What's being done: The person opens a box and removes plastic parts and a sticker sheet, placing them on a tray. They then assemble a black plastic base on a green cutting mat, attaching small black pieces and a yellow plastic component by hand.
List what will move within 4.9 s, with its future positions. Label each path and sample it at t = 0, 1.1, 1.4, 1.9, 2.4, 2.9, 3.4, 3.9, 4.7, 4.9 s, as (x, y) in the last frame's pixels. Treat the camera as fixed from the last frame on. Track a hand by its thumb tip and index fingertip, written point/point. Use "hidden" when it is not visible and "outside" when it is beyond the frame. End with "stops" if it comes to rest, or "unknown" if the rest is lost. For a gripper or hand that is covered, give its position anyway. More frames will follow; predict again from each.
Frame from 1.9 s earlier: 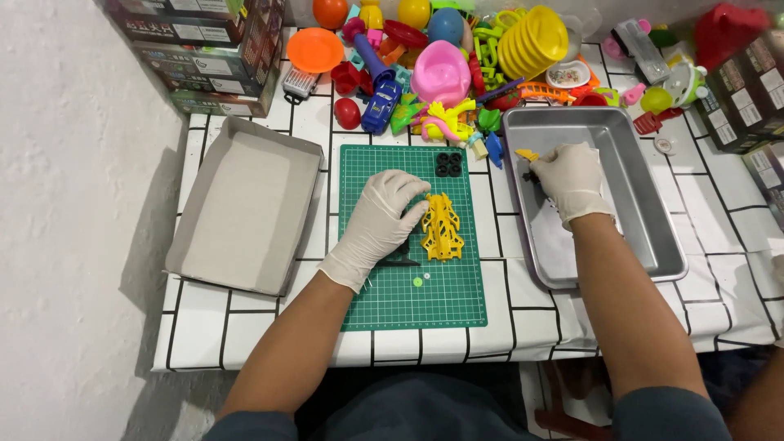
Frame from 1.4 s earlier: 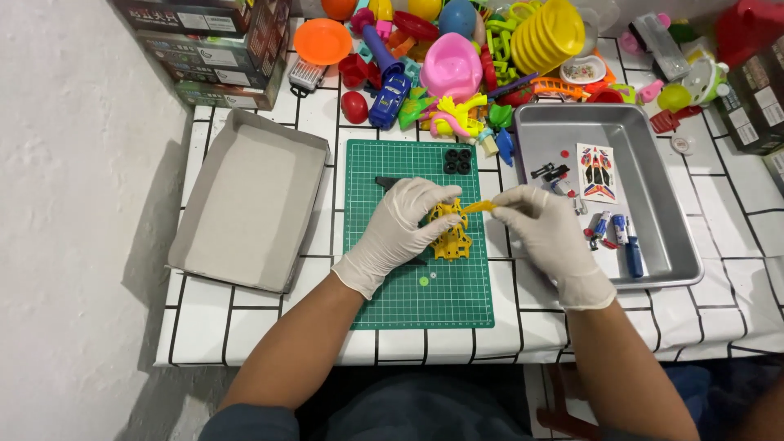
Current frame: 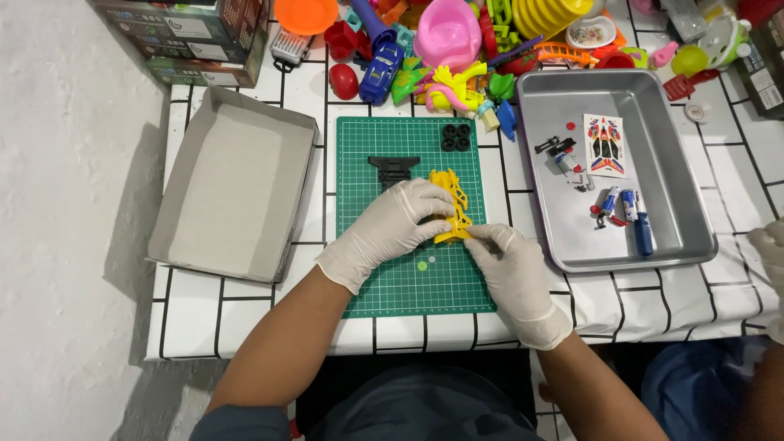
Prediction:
yellow toy car body shell: (450, 202) (449, 203) (449, 202) (455, 195) (427, 137) (436, 147) (444, 145) (441, 141) (447, 154) (450, 149)
small yellow spoiler piece: (452, 235) (451, 239) (447, 240) (450, 237) (438, 194) (432, 183) (436, 179) stops
left hand: (451, 227)/(451, 217) (451, 235)/(447, 219) (451, 237)/(446, 218) (455, 233)/(456, 210) (449, 182)/(439, 146) (427, 171)/(424, 160) (439, 181)/(435, 158) stops
right hand: (464, 242)/(468, 228) (463, 243)/(468, 232) (458, 229)/(473, 215) (452, 228)/(471, 209) (443, 174)/(459, 138) (442, 182)/(457, 173) (443, 184)/(459, 180) (442, 184)/(458, 181) (437, 183)/(452, 160) (438, 181)/(450, 166)

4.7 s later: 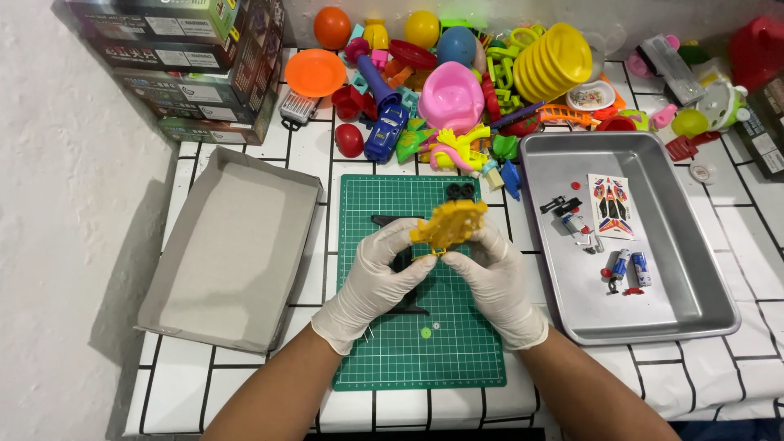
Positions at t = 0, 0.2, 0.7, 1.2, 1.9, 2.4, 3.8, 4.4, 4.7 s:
yellow toy car body shell: (450, 225) (453, 220) (451, 198) (459, 213) (443, 261) stops
small yellow spoiler piece: (439, 252) (440, 251) (442, 244) (457, 258) (449, 298) stops
small silver and blue motor: (571, 223) (571, 223) (571, 223) (571, 223) (571, 223) (571, 223) (569, 221) (540, 240) (471, 332)
left hand: (440, 256)/(439, 232) (439, 252)/(440, 229) (440, 243)/(438, 222) (408, 227)/(407, 209) (415, 238)/(415, 218) (416, 259)/(418, 226) (422, 243)/(425, 234) (416, 239)/(432, 230) (418, 241)/(432, 233)
right hand: (440, 252)/(455, 229) (440, 250)/(453, 235) (456, 239)/(465, 212) (470, 241)/(483, 211) (449, 285)/(466, 240) (440, 309)/(437, 253) (571, 229)/(576, 217) (530, 258)/(532, 227) (467, 353)/(461, 317)

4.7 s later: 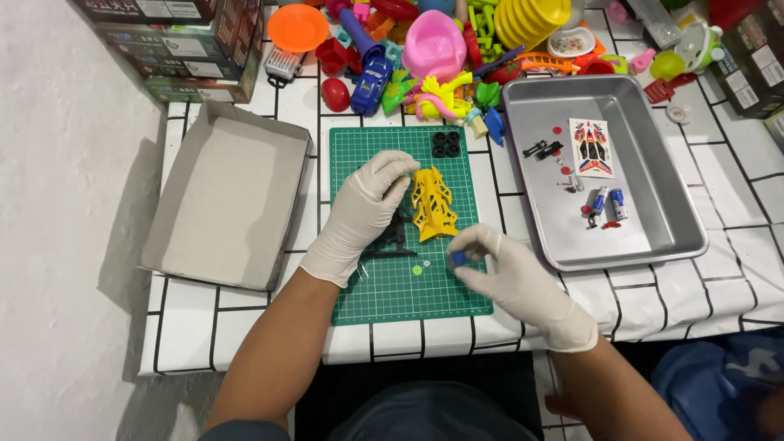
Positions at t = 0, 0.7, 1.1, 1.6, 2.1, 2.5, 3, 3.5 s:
small silver and blue motor: (459, 257) (431, 283) (431, 280) (430, 277) hidden hidden hidden hidden
small black plastic part: (548, 149) (548, 149) (548, 149) (548, 149) (548, 149) (555, 149) (564, 148) (573, 147)
left hand: (406, 177)/(419, 168) (414, 183)/(423, 174) (415, 183)/(423, 173) (441, 187)/(442, 179) (542, 148)/(537, 143) (538, 138)/(541, 144) (539, 134)/(543, 139) (532, 141)/(546, 142)
right hand: (456, 279)/(450, 247) (428, 289)/(428, 273) (428, 280)/(437, 272) (519, 213)/(520, 205) (558, 166)/(562, 166) (568, 169)/(563, 168) (581, 158)/(574, 153) (593, 157)/(580, 153)

